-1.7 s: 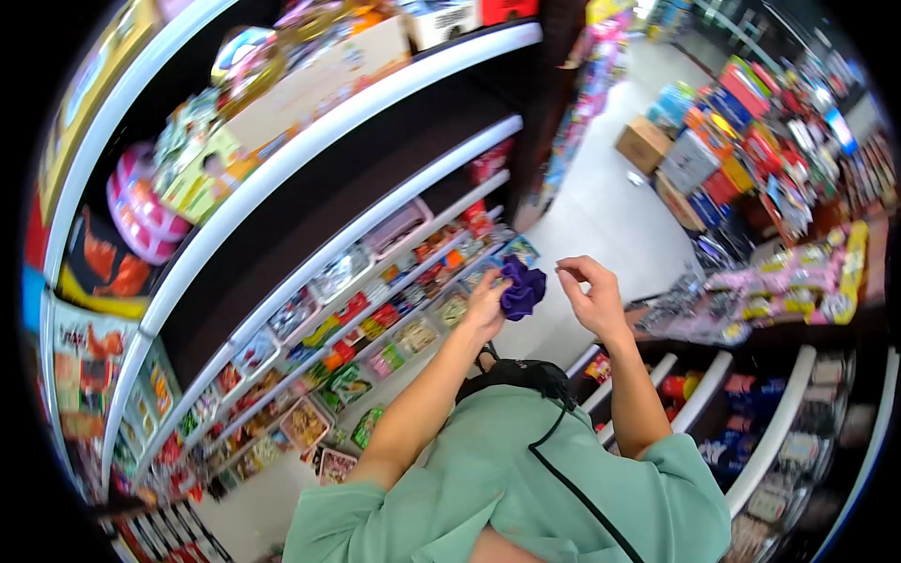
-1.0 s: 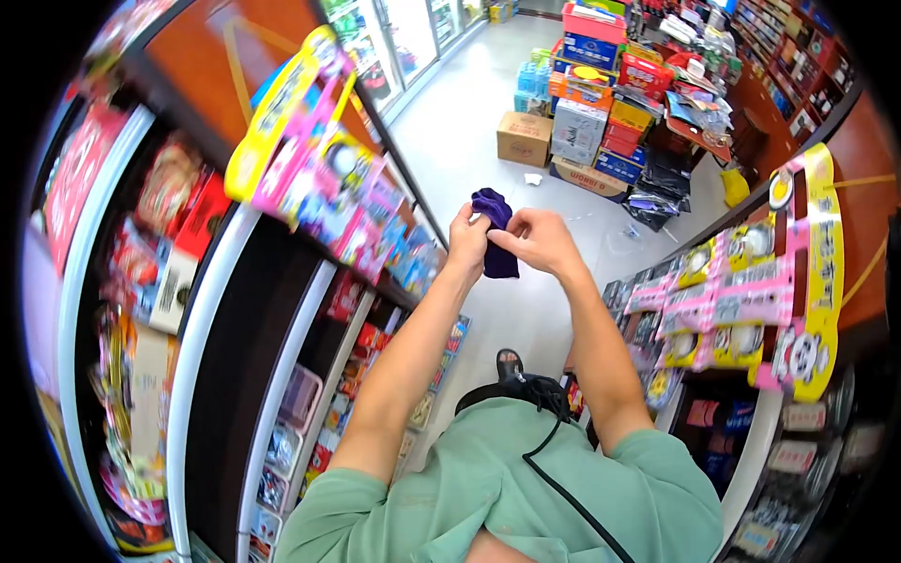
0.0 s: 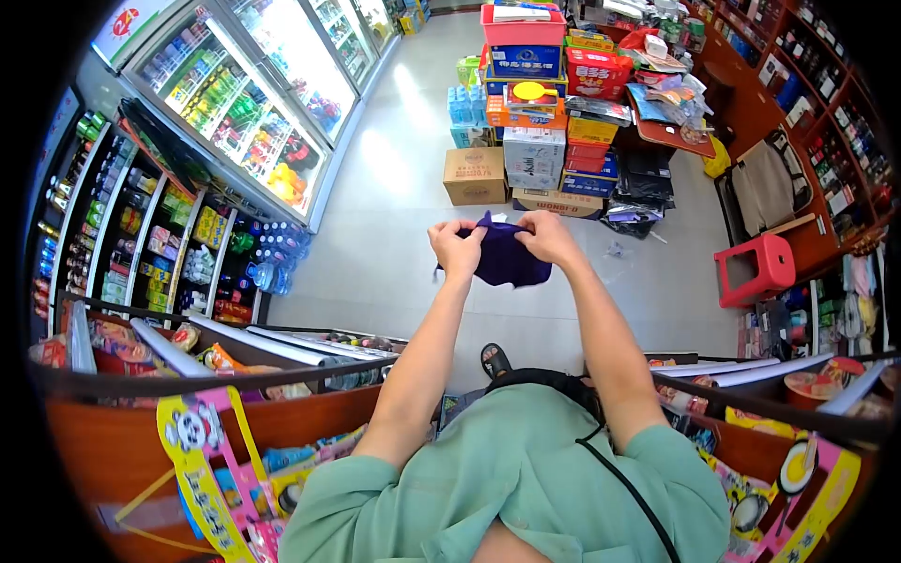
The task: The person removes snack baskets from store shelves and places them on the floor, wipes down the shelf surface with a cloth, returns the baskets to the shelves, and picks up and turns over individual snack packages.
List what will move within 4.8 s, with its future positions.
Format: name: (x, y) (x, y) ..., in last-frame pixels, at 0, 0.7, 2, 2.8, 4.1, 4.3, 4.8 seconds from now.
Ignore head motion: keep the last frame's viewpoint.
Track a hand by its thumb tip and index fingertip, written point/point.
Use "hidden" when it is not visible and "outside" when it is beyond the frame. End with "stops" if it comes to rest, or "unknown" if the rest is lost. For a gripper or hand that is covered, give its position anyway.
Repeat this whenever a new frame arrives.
purple cloth: (504, 255) (485, 225) (480, 252) (490, 168) stops
left hand: (478, 227)/(470, 229) (437, 168)/(436, 157) (454, 197)/(448, 200) (478, 315)/(472, 315) (534, 505)/(538, 499) (536, 526)/(540, 520) outside
right hand: (522, 235)/(523, 220) (523, 147)/(524, 142) (484, 163)/(485, 163) (469, 228)/(468, 229) (467, 526)/(467, 525) (450, 517)/(449, 514) (425, 529)/(427, 525)

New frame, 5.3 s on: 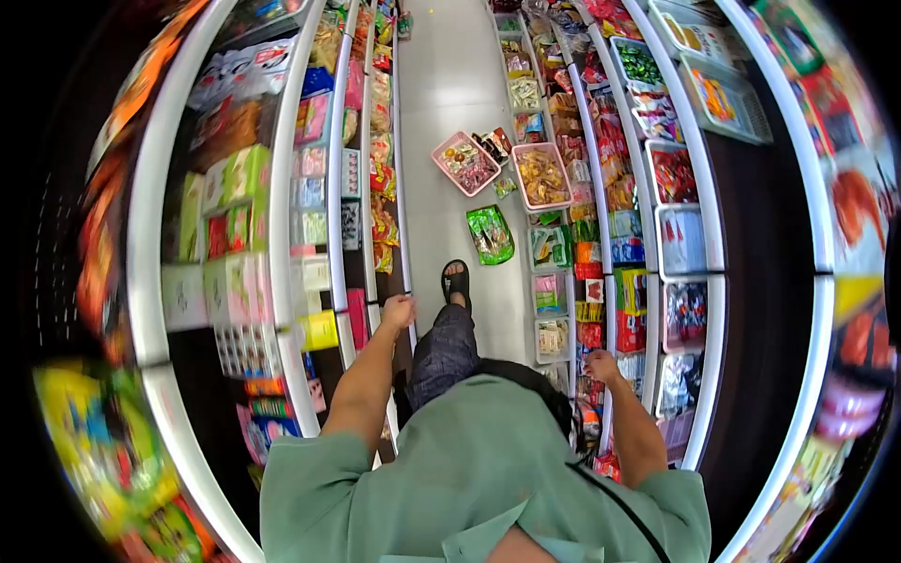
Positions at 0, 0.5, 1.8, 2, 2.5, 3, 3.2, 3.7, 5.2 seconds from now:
cardboard box of green snack packets: (490, 235) (490, 235) (561, 291) (599, 350) (682, 515) (682, 541) (678, 542) (676, 547) outside
left hand: (414, 299)/(415, 300) (467, 246)/(465, 248) (534, 267)/(545, 267) (590, 321)/(601, 321) (682, 498)/(687, 500) (703, 521)/(705, 519) (698, 522)/(698, 520) (699, 523)/(699, 519) outside
right hand: (586, 355)/(585, 360) (527, 322)/(529, 321) (573, 337)/(586, 333) (586, 417)/(607, 405) (654, 562)/(657, 553) outside outside outside outside

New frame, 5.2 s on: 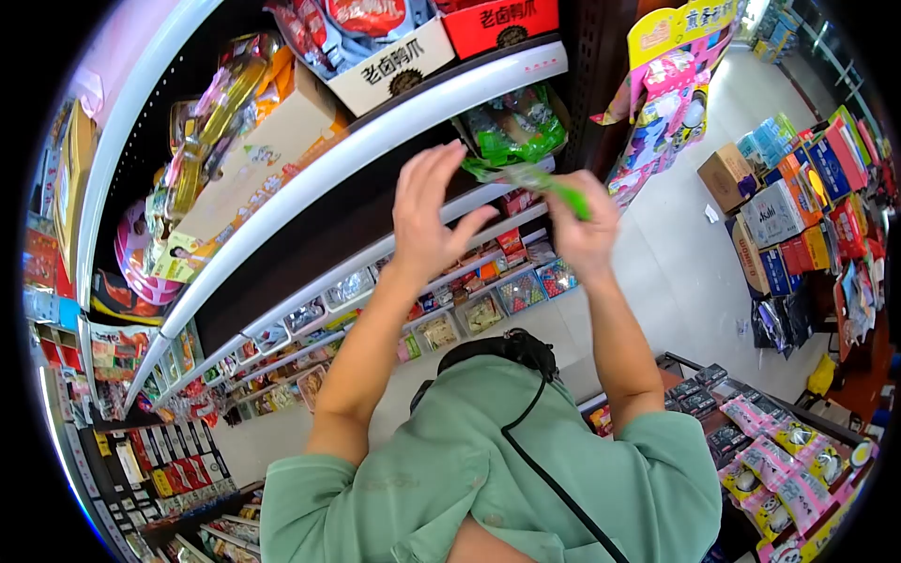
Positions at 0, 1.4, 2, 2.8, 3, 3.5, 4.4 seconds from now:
green and clear snack packet: (532, 180) (479, 156) (458, 160) (462, 234) (463, 234) (472, 238) (508, 135)
left hand: (490, 206)/(472, 156) (474, 152)/(470, 157) (445, 202)/(442, 189) (449, 228)/(446, 229) (454, 223)/(449, 229) (463, 227)/(462, 227) (522, 171)/(507, 150)
right hand: (555, 190)/(553, 179) (522, 134)/(524, 112) (511, 132)/(512, 116) (477, 259)/(482, 231) (481, 258)/(487, 232) (490, 256)/(491, 234) (555, 249)/(557, 237)

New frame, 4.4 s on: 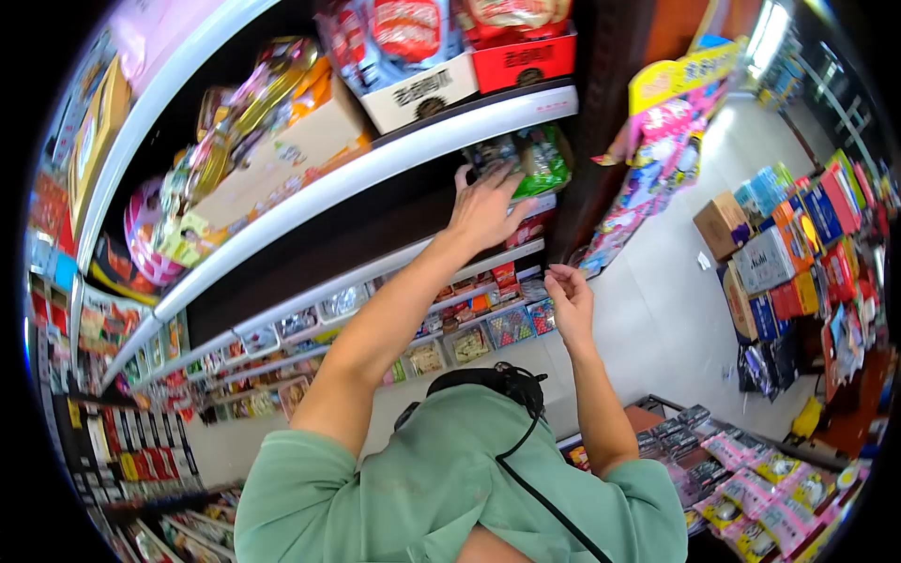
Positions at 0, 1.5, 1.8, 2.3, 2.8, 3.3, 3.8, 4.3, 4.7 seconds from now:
pink basket of yellow-brown snacks: (299, 399) (299, 399) (299, 399) (301, 400) (290, 417) (267, 411) (341, 269) (426, 201) (431, 200)
left hand: (525, 204)/(513, 183) (326, 498)/(330, 496) (334, 501)/(339, 500) (384, 515)/(389, 513) (321, 496)/(326, 495) (310, 462)/(314, 461) (315, 342)/(324, 334) (388, 218)/(387, 212) (391, 219)/(391, 206)
right hand: (549, 280)/(552, 270) (356, 413)/(360, 407) (317, 403)/(322, 402) (318, 395)/(321, 393) (304, 402)/(307, 401) (291, 403)/(293, 403) (389, 314)/(391, 316) (430, 222)/(431, 236) (432, 223)/(432, 250)

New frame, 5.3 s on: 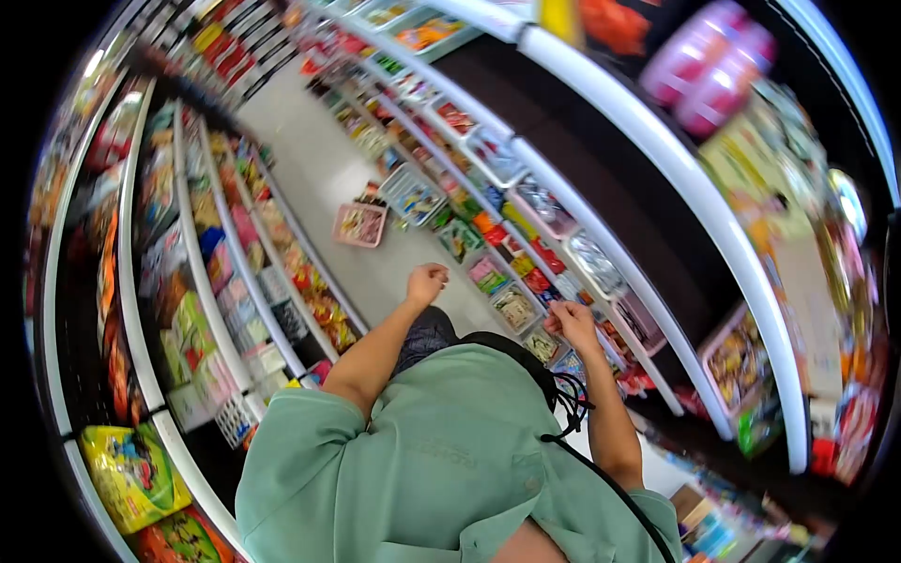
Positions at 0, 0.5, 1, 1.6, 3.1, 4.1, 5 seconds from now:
pale blue basket of blue snack packets: (412, 196) (412, 196) (413, 197) (354, 194) (698, 292) (705, 285) (705, 285)
left hand: (442, 274)/(445, 272) (379, 252)/(382, 252) (409, 218)/(408, 224) (328, 218)/(327, 219) (691, 256)/(681, 253) (360, 261)/(364, 265) (411, 216)/(410, 220)
right hand: (554, 302)/(549, 314) (495, 312)/(496, 319) (450, 327)/(456, 330) (445, 278)/(449, 280) (604, 393)/(591, 383) (482, 295)/(483, 301) (438, 358)/(448, 364)

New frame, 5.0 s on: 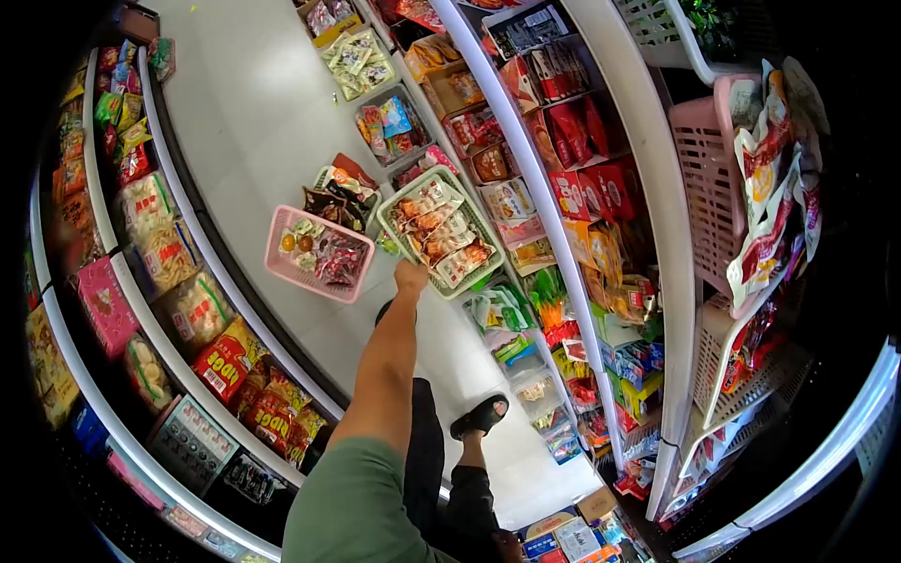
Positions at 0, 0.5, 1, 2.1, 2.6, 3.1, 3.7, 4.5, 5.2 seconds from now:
pale green basket of white and orange packets: (441, 232) (380, 355) outside (737, 536) (745, 537) stops
pink basket of mixed small snacks: (320, 253) (320, 253) (320, 253) (320, 253) (320, 253) (320, 253) (320, 253) (262, 322) outside
left hand: (425, 261)/(419, 262) (345, 402)/(343, 395) outside (766, 522)/(770, 506) outside/(727, 551) (357, 540)/(360, 534) (295, 335)/(301, 338) (256, 352)/(252, 353) unknown
right hand: (492, 533)/(496, 529) (521, 525)/(516, 520) outside outside outside (539, 558)/(539, 543) (473, 502)/(482, 491) (483, 505)/(486, 503) outside

